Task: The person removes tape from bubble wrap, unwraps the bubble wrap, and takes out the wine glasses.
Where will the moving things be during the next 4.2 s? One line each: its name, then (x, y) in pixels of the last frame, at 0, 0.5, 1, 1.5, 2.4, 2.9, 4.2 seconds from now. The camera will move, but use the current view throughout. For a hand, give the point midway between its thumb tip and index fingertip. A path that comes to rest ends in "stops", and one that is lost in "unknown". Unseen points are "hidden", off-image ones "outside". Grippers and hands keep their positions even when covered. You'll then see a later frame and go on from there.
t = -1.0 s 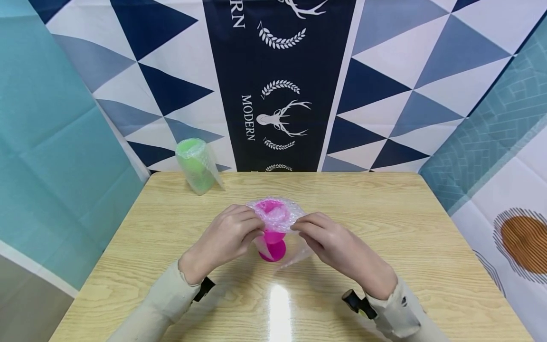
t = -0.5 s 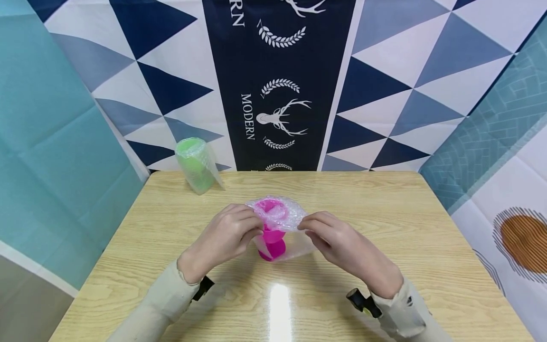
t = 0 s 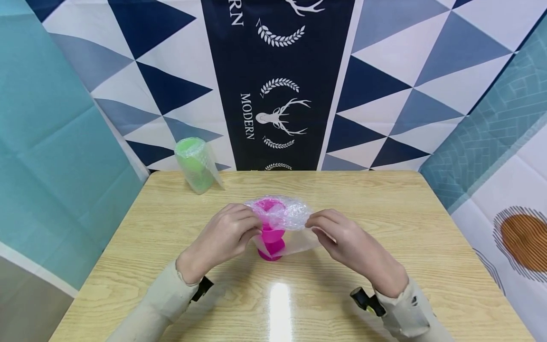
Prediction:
right hand: (320, 230) (321, 230) (302, 228) (300, 228) (308, 227) (312, 226) (320, 225)

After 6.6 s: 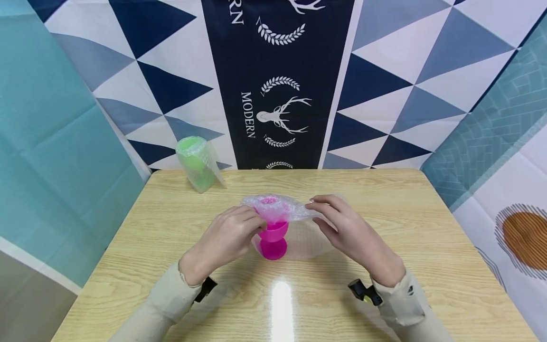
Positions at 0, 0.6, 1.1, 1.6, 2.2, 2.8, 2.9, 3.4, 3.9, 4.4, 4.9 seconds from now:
left hand: (269, 227) (264, 229) (267, 230) (272, 234) (268, 222) (253, 209) (252, 209) (253, 214) (240, 204) (229, 199) (220, 193)
right hand: (319, 215) (330, 210) (327, 211) (314, 215) (317, 214) (322, 208) (322, 207) (326, 198) (335, 193) (340, 197) (370, 193)

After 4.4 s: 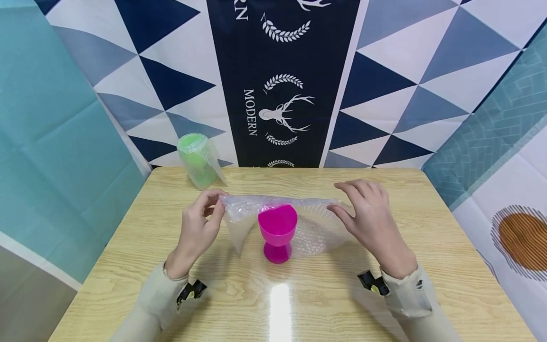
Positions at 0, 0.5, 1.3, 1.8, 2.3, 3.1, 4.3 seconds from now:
clear bubble wrap sheet: (297, 215) (294, 206) (290, 196) (287, 193) (286, 190) (287, 193) (291, 189)
left hand: (232, 198) (223, 192) (223, 190) (213, 183) (212, 182) (223, 189) (231, 191)
right hand: (342, 198) (372, 194) (367, 185) (371, 176) (374, 171) (351, 194) (363, 191)

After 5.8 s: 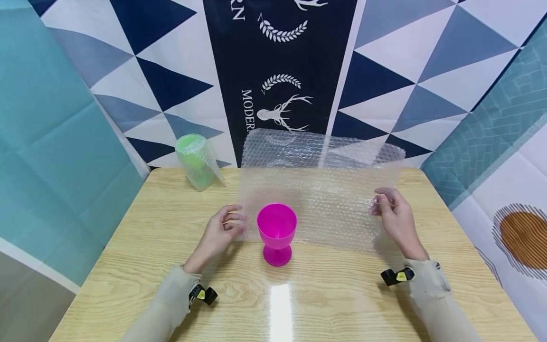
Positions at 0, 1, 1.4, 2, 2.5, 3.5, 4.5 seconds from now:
clear bubble wrap sheet: (315, 189) (340, 199) (344, 203) (347, 214) (345, 217) (350, 215) (364, 206)
left hand: (252, 218) (276, 239) (287, 246) stops
right hand: (387, 194) (404, 201) (408, 205) (416, 209) (414, 205) (332, 228) (353, 232)

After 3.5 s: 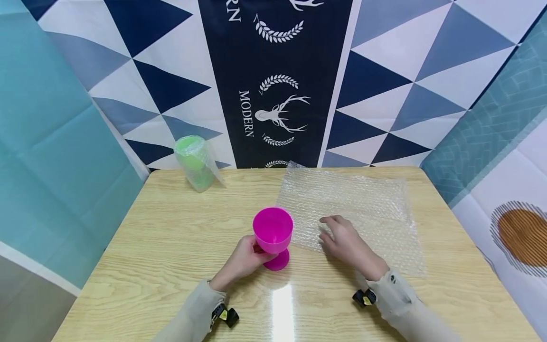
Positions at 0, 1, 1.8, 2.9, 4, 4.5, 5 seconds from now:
clear bubble wrap sheet: (349, 215) (363, 205) (376, 203) (383, 204) stops
right hand: (331, 228) (352, 231) (370, 229) (372, 224) (365, 224) stops

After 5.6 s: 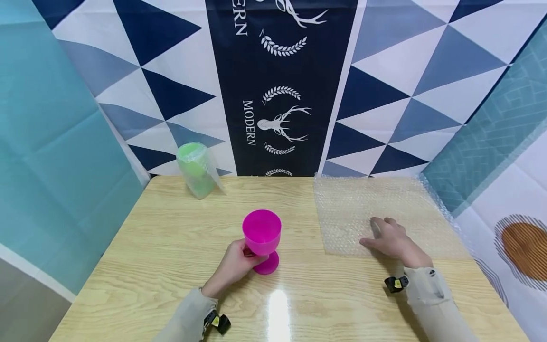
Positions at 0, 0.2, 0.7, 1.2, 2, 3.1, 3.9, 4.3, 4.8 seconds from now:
pink plastic goblet: (262, 240) (262, 239) (257, 231) (257, 226) (251, 216) (245, 204) (246, 197) (245, 195) (241, 185)
left hand: (276, 251) (275, 250) (272, 245) (270, 239) (265, 228) (260, 217) (260, 209) (258, 208) (253, 197)

